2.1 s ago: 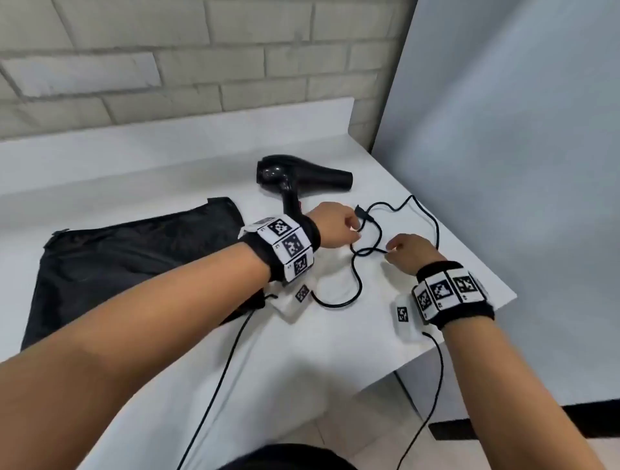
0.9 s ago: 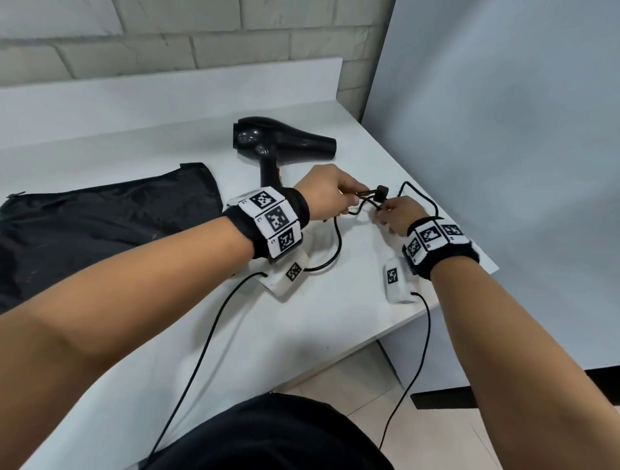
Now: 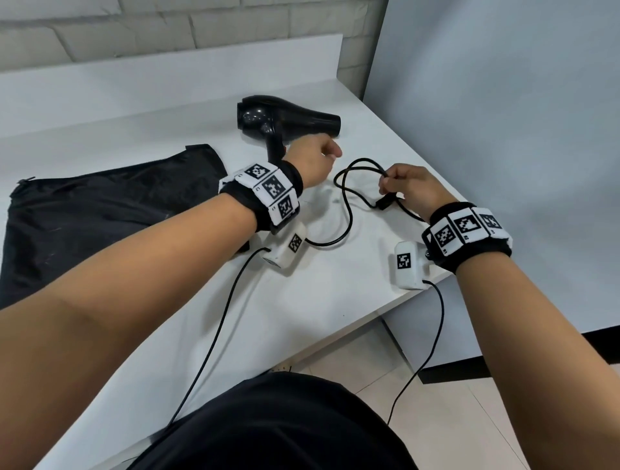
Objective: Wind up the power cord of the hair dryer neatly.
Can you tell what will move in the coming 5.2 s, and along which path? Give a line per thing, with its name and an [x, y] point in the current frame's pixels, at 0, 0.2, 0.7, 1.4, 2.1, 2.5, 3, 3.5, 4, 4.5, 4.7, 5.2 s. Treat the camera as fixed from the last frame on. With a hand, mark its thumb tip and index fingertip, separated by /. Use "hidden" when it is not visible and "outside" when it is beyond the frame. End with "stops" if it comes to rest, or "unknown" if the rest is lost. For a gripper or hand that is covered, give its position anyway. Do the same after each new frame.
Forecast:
black hair dryer: [279, 120] [279, 120] [279, 120] [279, 120] [279, 120] [279, 120] [279, 120] [279, 120] [275, 121] [280, 141] [281, 148] [292, 161]
black power cord with plug: [356, 184] [355, 184] [378, 197] [368, 200] [374, 199] [373, 200] [376, 199] [387, 164] [361, 121] [353, 59] [362, 63] [332, 8]
left hand: [336, 155]/[341, 156] [341, 154]/[347, 166] [348, 182]/[348, 189] [355, 153]/[361, 158] [308, 162]/[309, 157] [316, 158]/[313, 148] [276, 201]/[299, 196] [300, 202]/[298, 199] [314, 79]/[313, 106] outside/[322, 27] [313, 7]/[316, 41] outside
right hand: [379, 184]/[383, 187] [379, 184]/[381, 188] [409, 172]/[403, 163] [369, 190]/[354, 182] [443, 208]/[445, 195] [425, 194]/[423, 179] [328, 258]/[313, 249] [334, 154]/[323, 158] [309, 143]/[312, 127] [282, 114]/[284, 91] [282, 106]/[281, 86] [340, 32]/outside

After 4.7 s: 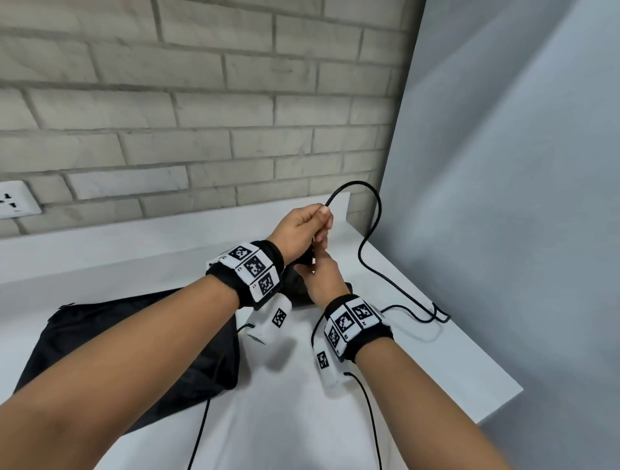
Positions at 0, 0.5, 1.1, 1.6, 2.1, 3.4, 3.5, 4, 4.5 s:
black hair dryer: [297, 287] [307, 299] [304, 314] [272, 301] [272, 315] [280, 291] [280, 291] [256, 312] [277, 326]
black power cord with plug: [363, 244] [340, 205] [297, 217] [274, 207] [290, 154] [267, 187] [265, 188] [282, 176] [281, 182]
left hand: [327, 208]/[328, 230] [307, 178]/[317, 196] [283, 141]/[303, 159] [258, 132]/[291, 150] [267, 129]/[297, 180] [250, 137]/[269, 134] [246, 133]/[266, 130] [281, 144]/[293, 195] [274, 154]/[287, 190]
right hand: [301, 264]/[301, 248] [346, 218]/[368, 193] [304, 223]/[297, 224] [283, 213]/[274, 220] [309, 147]/[293, 143] [303, 228]/[287, 218] [298, 232]/[281, 223] [290, 163]/[284, 162] [300, 170]/[293, 183]

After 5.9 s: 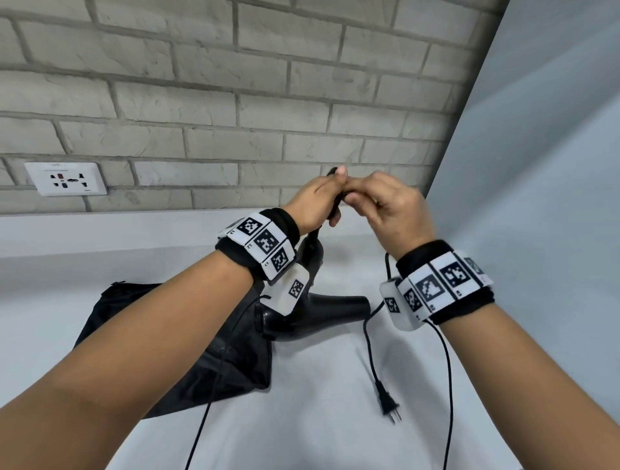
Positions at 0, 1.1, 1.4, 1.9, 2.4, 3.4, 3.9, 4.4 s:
black hair dryer: [304, 313] [308, 342] [309, 341] [316, 348] [314, 340] [338, 324] [336, 329] [343, 332]
black power cord with plug: [338, 198] [344, 191] [350, 194] [353, 215] [351, 209] [363, 209] [363, 218] [366, 211]
left hand: [340, 162]/[362, 198] [326, 149]/[333, 182] [335, 150]/[343, 191] [354, 172]/[346, 199] [336, 163]/[352, 197] [348, 183]/[366, 207] [355, 180]/[358, 211] [354, 178]/[359, 207]
right hand: [345, 194]/[340, 191] [365, 261]/[358, 256] [356, 225]/[353, 189] [350, 176]/[352, 197] [343, 172]/[346, 192] [381, 183]/[364, 177] [375, 181]/[366, 202] [383, 185]/[370, 206]

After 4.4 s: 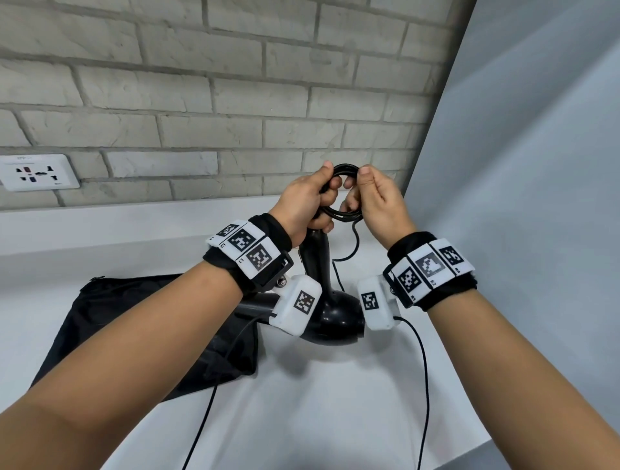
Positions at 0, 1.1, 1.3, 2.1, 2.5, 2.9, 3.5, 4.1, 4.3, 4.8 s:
black hair dryer: [324, 314] [300, 329] [298, 334] [306, 320] [307, 315] [308, 329] [292, 318] [301, 326] [300, 338] [299, 323]
black power cord with plug: [343, 193] [321, 204] [323, 208] [322, 208] [327, 203] [334, 210] [316, 192] [327, 202] [327, 206] [332, 201]
left hand: [330, 159]/[335, 189] [298, 178]/[306, 205] [300, 185]/[307, 210] [294, 181]/[310, 202] [306, 177]/[323, 193] [320, 184]/[335, 202] [293, 157]/[315, 182] [307, 169]/[330, 193] [309, 167]/[333, 197] [331, 180]/[330, 194]
right hand: [360, 166]/[346, 187] [339, 312]/[347, 315] [345, 322]/[351, 321] [357, 202]/[370, 189] [334, 205]/[344, 199] [331, 215]/[337, 185] [379, 306]/[379, 308] [327, 228]/[320, 232] [331, 234]/[327, 242] [322, 224]/[314, 222]

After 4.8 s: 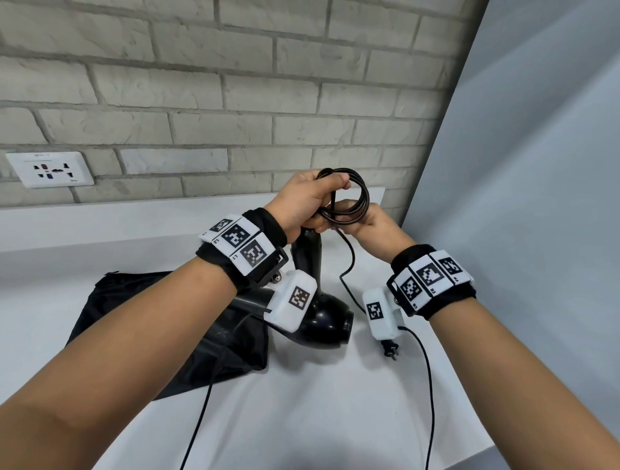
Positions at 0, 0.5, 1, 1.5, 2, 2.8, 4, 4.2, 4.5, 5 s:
black hair dryer: [311, 319] [310, 324] [306, 324] [311, 309] [306, 316] [296, 310] [318, 321] [318, 327] [313, 325] [314, 319]
black power cord with plug: [344, 198] [350, 209] [353, 210] [337, 204] [326, 206] [302, 184] [344, 197] [347, 200] [339, 206] [324, 192]
left hand: [343, 176]/[343, 190] [346, 173]/[348, 199] [351, 178]/[350, 203] [337, 168]/[328, 193] [318, 172]/[316, 195] [285, 151]/[286, 177] [323, 168]/[328, 192] [330, 174]/[334, 199] [322, 168]/[326, 201] [306, 146]/[313, 189]
right hand: [333, 221]/[325, 219] [351, 188]/[342, 197] [359, 165]/[354, 173] [343, 206]/[346, 211] [347, 243]/[347, 251] [373, 308]/[358, 312] [334, 201]/[336, 193] [341, 204]/[354, 185] [337, 219]/[329, 216] [372, 284]/[373, 294]

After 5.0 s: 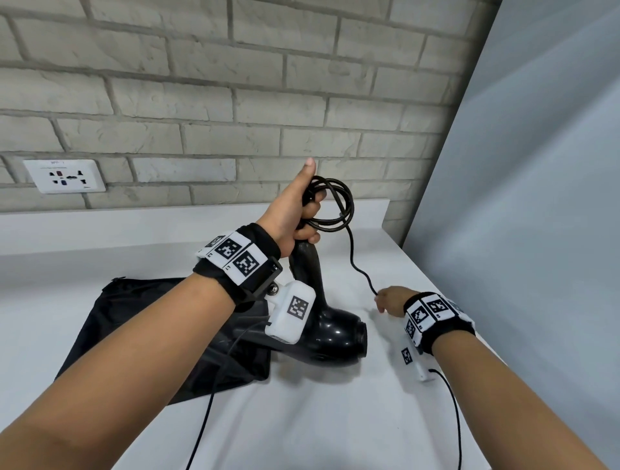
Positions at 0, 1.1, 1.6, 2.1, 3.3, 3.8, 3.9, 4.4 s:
black hair dryer: [318, 330] [315, 342] [310, 346] [302, 348] [312, 335] [309, 331] [310, 333] [314, 331]
black power cord with plug: [330, 204] [344, 217] [349, 231] [359, 233] [334, 223] [328, 211] stops
left hand: [314, 160]/[320, 202] [344, 207]/[330, 213] [350, 221]/[341, 223] [355, 190]/[364, 228] [333, 200]/[324, 217] [325, 187]/[312, 204] [323, 185]/[310, 202] [317, 181]/[328, 203]
right hand: [375, 296]/[377, 306] [351, 230]/[336, 229] [350, 222]/[339, 227] [358, 180]/[354, 182] [350, 244]/[356, 250] [367, 328]/[358, 325] [373, 333]/[366, 333] [377, 211]/[381, 199]

